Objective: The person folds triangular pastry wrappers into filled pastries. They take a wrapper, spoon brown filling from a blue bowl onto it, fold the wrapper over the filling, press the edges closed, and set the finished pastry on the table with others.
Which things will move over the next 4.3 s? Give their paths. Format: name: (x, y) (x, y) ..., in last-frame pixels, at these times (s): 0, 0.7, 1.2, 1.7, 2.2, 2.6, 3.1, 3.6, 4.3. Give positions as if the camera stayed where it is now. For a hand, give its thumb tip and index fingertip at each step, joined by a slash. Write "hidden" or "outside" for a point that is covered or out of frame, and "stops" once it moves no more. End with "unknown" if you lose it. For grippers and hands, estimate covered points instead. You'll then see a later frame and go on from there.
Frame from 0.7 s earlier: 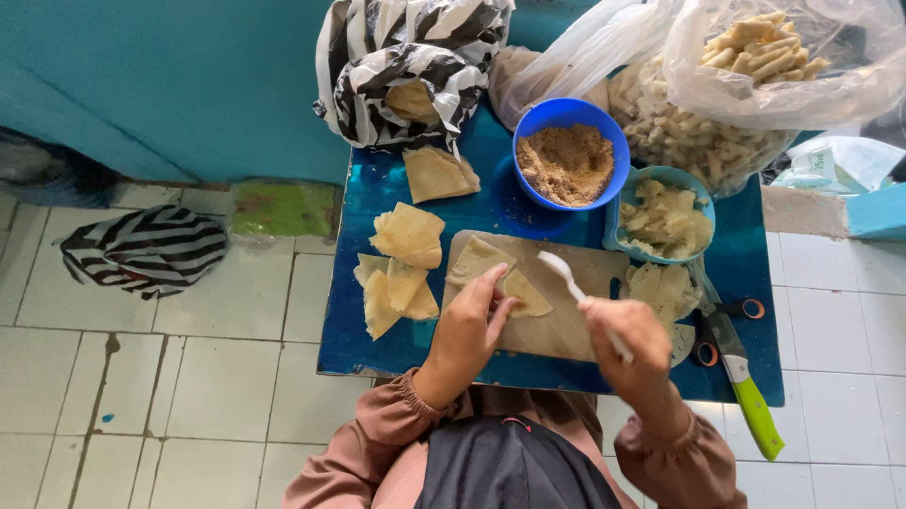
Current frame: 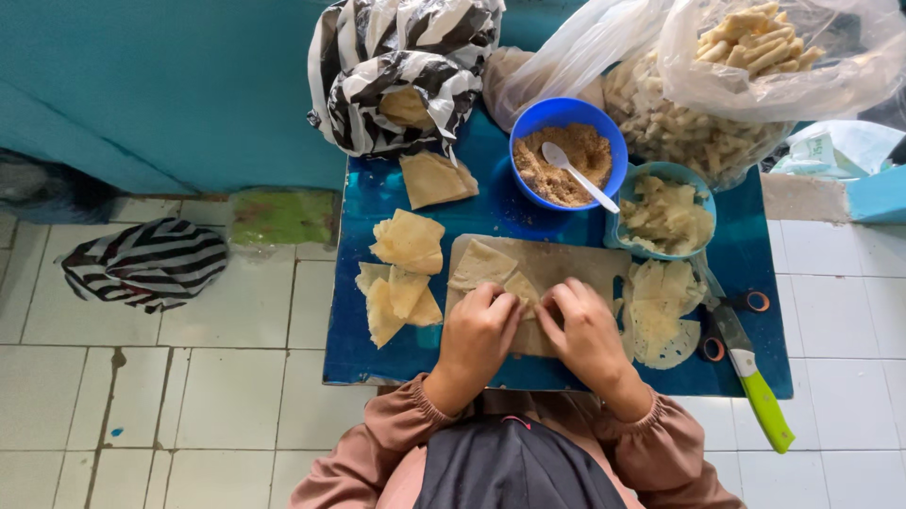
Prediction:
triangular pastry wrapper: (522, 294) (521, 293) (525, 296) (523, 294) (519, 294) (518, 299) (512, 308) (525, 293) (544, 272)
left hand: (518, 309)/(513, 303) (515, 312)/(515, 295) (510, 322)/(515, 309) (511, 313)/(507, 305) (514, 303)/(503, 296) (513, 314)/(510, 306) (512, 315)/(515, 301) (501, 323)/(506, 284) (482, 320)/(481, 284)
right hand: (538, 309)/(548, 307) (536, 313)/(532, 303) (534, 311)/(542, 305) (533, 310)/(530, 303) (529, 305)/(532, 299) (527, 316)/(529, 309) (522, 317)/(526, 310) (527, 319)/(519, 299) (549, 283)/(555, 265)

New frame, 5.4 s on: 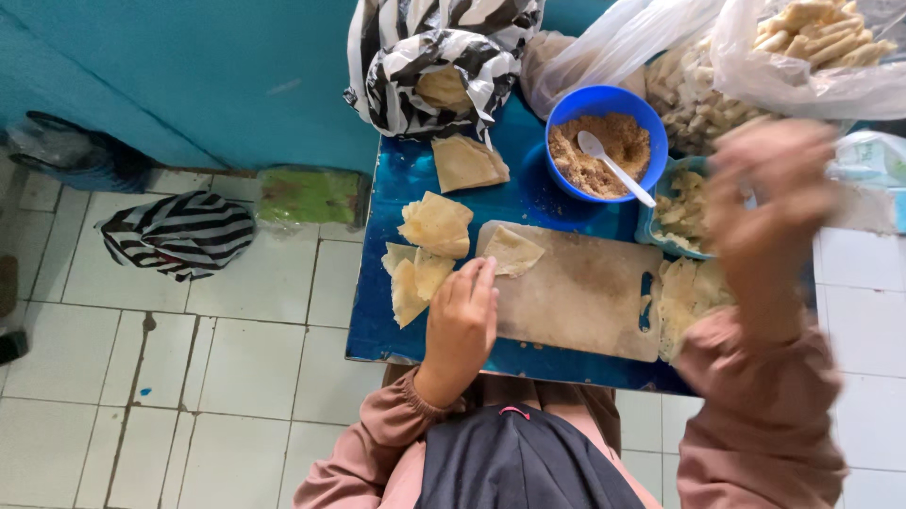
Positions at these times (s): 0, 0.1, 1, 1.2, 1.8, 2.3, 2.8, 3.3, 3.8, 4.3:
white plastic spoon: (616, 168) (616, 168) (616, 168) (616, 168) (615, 157) (636, 142) (639, 246) (566, 326) (632, 207) (605, 174)
triangular pastry wrapper: (511, 252) (511, 252) (545, 290) stops
left hand: (494, 293)/(491, 259) (488, 285)/(488, 253) (522, 293)/(511, 283) (519, 290)/(516, 288) (526, 302)/(521, 291) (525, 299)/(525, 275) (516, 305)/(514, 277) (519, 303)/(522, 274) (528, 305)/(534, 283) (528, 305)/(527, 294)
right hand: (743, 176)/(737, 181) (588, 271)/(585, 265) (577, 317)/(570, 290) (610, 278)/(617, 265) (646, 162)/(646, 157) (666, 131)/(649, 136) (681, 244)/(660, 242) (584, 359)/(580, 342) (639, 230)/(646, 228) (558, 305)/(571, 300)

